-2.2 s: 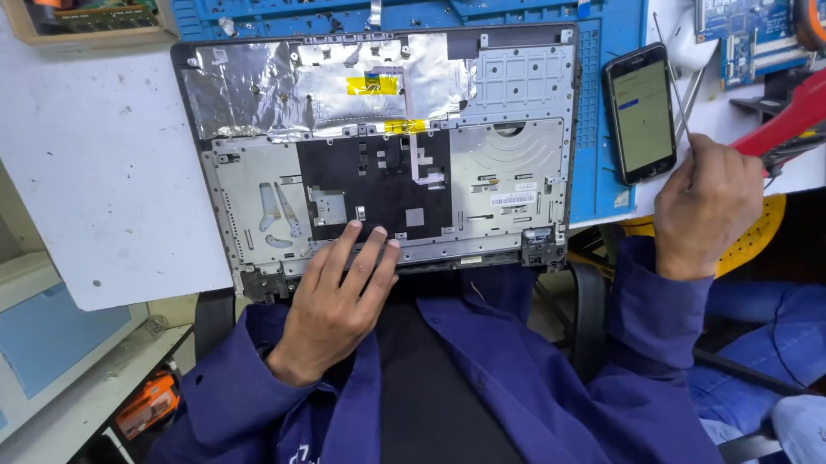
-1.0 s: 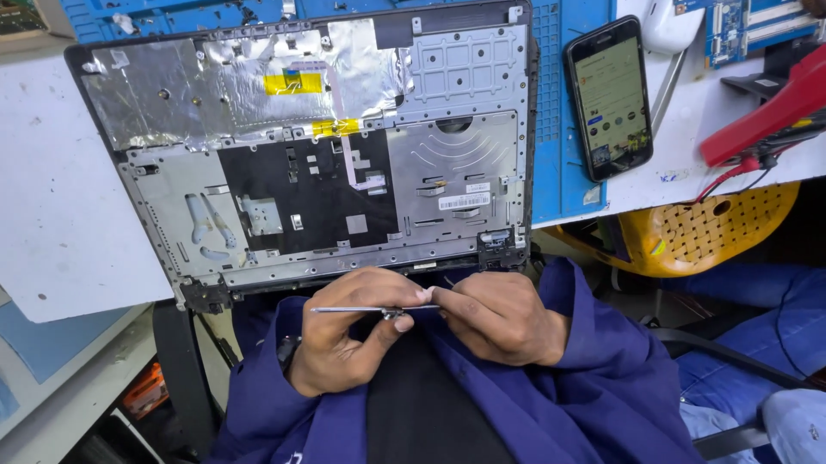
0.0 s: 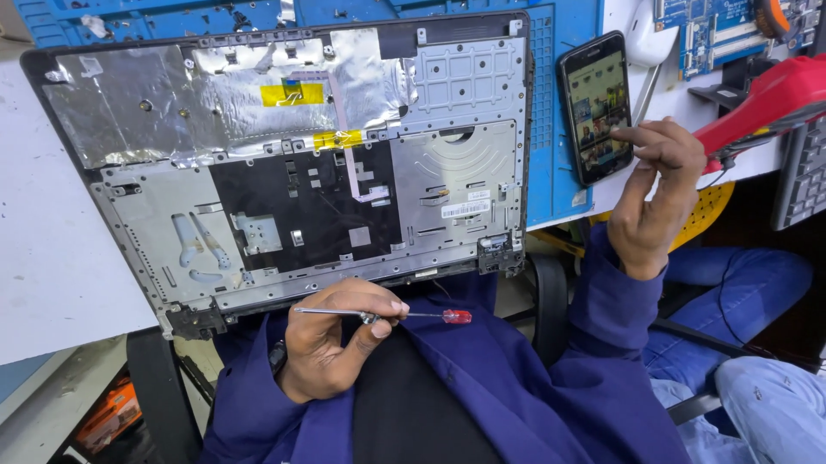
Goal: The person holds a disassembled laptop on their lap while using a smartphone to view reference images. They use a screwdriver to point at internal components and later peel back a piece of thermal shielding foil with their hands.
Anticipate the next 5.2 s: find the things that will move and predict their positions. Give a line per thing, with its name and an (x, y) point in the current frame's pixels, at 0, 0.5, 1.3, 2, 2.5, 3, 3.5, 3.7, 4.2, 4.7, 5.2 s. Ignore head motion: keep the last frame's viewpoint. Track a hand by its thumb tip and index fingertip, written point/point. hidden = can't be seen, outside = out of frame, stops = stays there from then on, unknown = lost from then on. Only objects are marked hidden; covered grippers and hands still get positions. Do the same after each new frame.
right hand: (658, 156)/(642, 158) (645, 149)/(636, 151) (646, 149)/(631, 149) (662, 144)/(646, 148) (646, 140)/(626, 140) (655, 147)/(636, 149) (657, 163)/(655, 165) (650, 155)/(635, 156) (662, 154)/(636, 144) (655, 148)/(630, 135) (660, 162)/(642, 139)

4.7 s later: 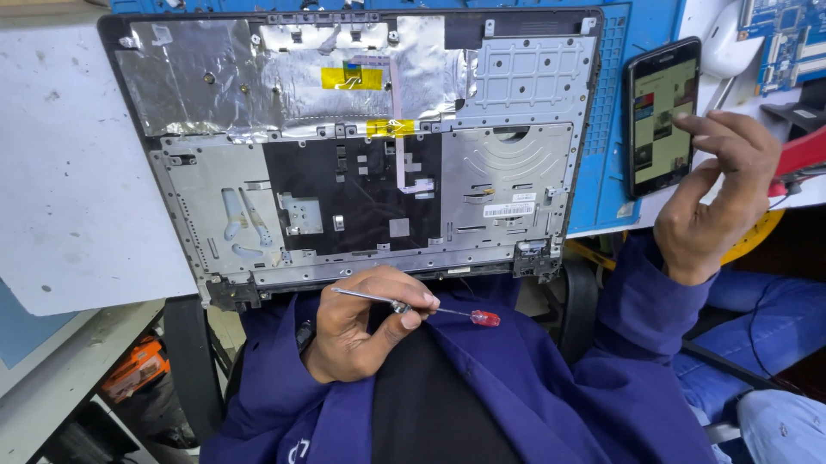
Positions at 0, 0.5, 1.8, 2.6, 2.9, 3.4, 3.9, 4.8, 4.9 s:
long red-handled screwdriver: (423, 307) (428, 303) (426, 301) (423, 297) (422, 295) (419, 281) (408, 275) stops
left hand: (417, 313)/(425, 302) (420, 307)/(427, 297) (417, 307)/(425, 297) (411, 303)/(421, 290) (410, 300)/(421, 289) (404, 284)/(416, 276) (390, 276)/(403, 266) (386, 272)/(396, 261) (385, 272)/(397, 263)
right hand: (723, 159)/(700, 143) (725, 175)/(710, 148) (706, 148)/(712, 129) (711, 129)/(719, 128) (718, 127)/(730, 131) (720, 119)/(735, 115) (734, 184)/(749, 188) (719, 202)/(740, 200) (721, 205)/(740, 201)

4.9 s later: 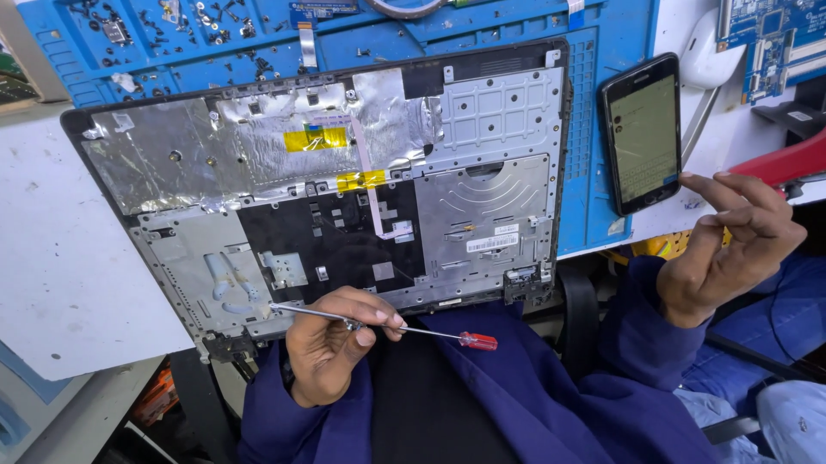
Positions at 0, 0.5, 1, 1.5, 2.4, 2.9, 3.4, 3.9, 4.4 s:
right hand: (713, 226)/(729, 228) (711, 207)/(721, 209) (704, 203)/(718, 202) (695, 232)/(701, 233) (704, 216)/(725, 212) (714, 190)/(736, 190) (673, 172)/(693, 179) (659, 171)/(671, 179) (695, 195)/(719, 197)

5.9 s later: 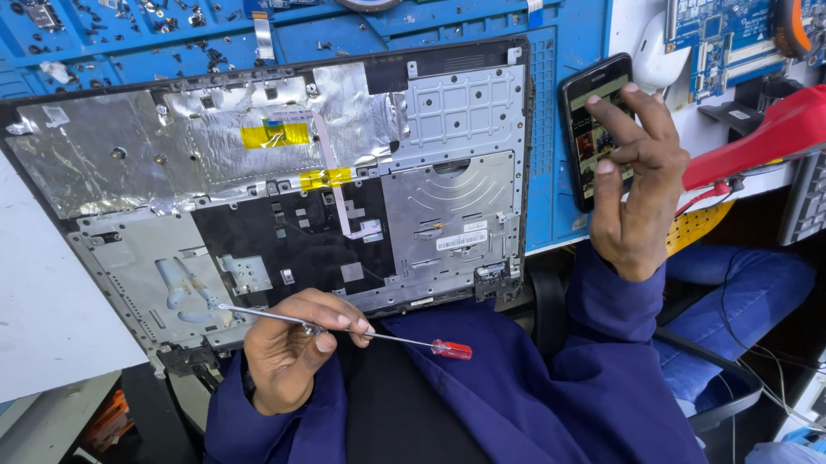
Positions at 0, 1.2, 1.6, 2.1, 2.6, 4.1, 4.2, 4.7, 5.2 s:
right hand: (611, 159)/(623, 162) (664, 199)/(679, 208) (663, 197)/(677, 201) (658, 223)/(669, 226) (644, 221)/(651, 228) (641, 229)/(655, 231) (666, 205)/(683, 215) (667, 197)/(675, 196) (670, 202)/(684, 211)

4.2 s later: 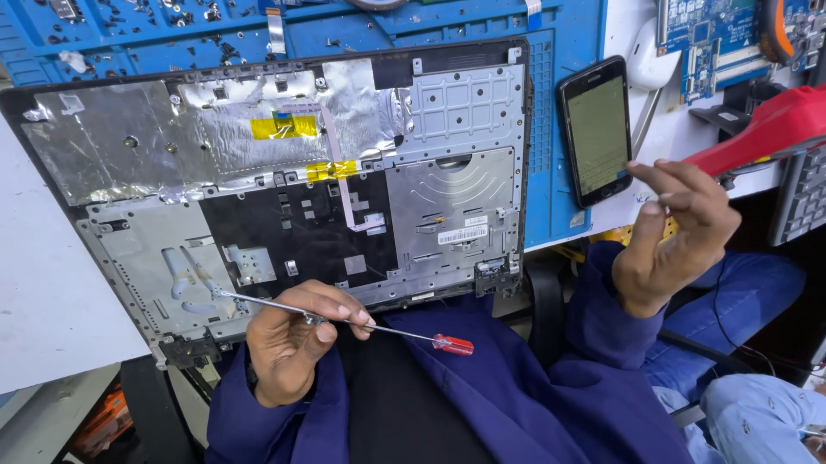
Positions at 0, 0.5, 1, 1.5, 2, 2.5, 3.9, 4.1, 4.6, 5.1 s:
long red-handled screwdriver: (352, 322) (353, 321) (353, 321) (354, 321) (354, 321) (352, 320) (352, 320) (352, 320) (357, 334) (384, 353)
left hand: (328, 326)/(341, 313) (329, 325)/(342, 313) (328, 324)/(343, 310) (328, 325)/(341, 311) (328, 323)/(340, 311) (328, 324)/(341, 313) (328, 322)/(341, 310) (327, 324)/(341, 311) (338, 341)/(350, 330) (361, 387)/(364, 348)
right hand: (660, 198)/(676, 208) (660, 193)/(668, 191) (664, 197)/(677, 205) (649, 197)/(667, 204) (647, 216)/(656, 217) (644, 217)/(651, 217) (641, 182)/(659, 180) (620, 165)/(633, 151) (582, 266)/(587, 252) (450, 352)/(432, 341)

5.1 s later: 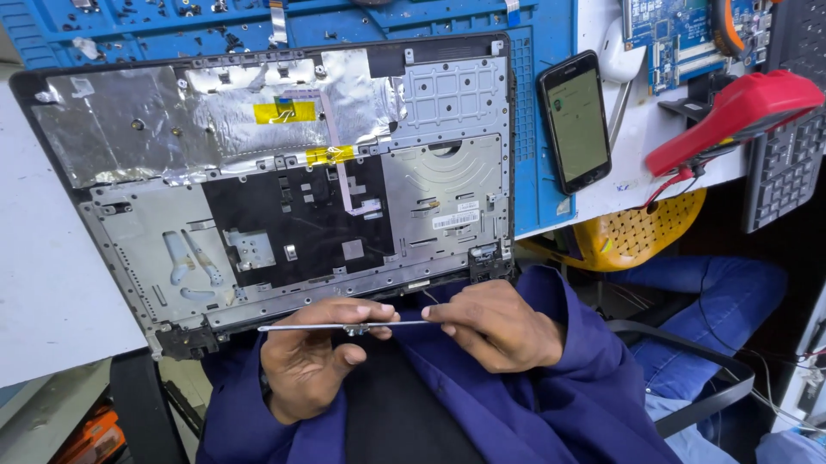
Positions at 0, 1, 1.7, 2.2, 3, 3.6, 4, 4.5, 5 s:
long red-handled screwdriver: (381, 324) (365, 312) (362, 306) (360, 307) (413, 326) (453, 312) (455, 299) (408, 310) (392, 302)
left hand: (359, 351)/(361, 315) (330, 316)/(340, 301) (330, 311)/(338, 299) (331, 312)/(338, 299) (378, 309)/(389, 296) (418, 317)/(407, 294) (408, 284)/(413, 273) (347, 293)/(359, 283) (340, 301)/(344, 284)
right hand: (445, 325)/(427, 313) (553, 181)/(615, 143) (543, 194)/(611, 156) (548, 190)/(618, 156) (448, 353)/(418, 347) (472, 325)/(446, 305) (468, 312)/(439, 300) (502, 240)/(508, 231) (596, 169)/(593, 162)

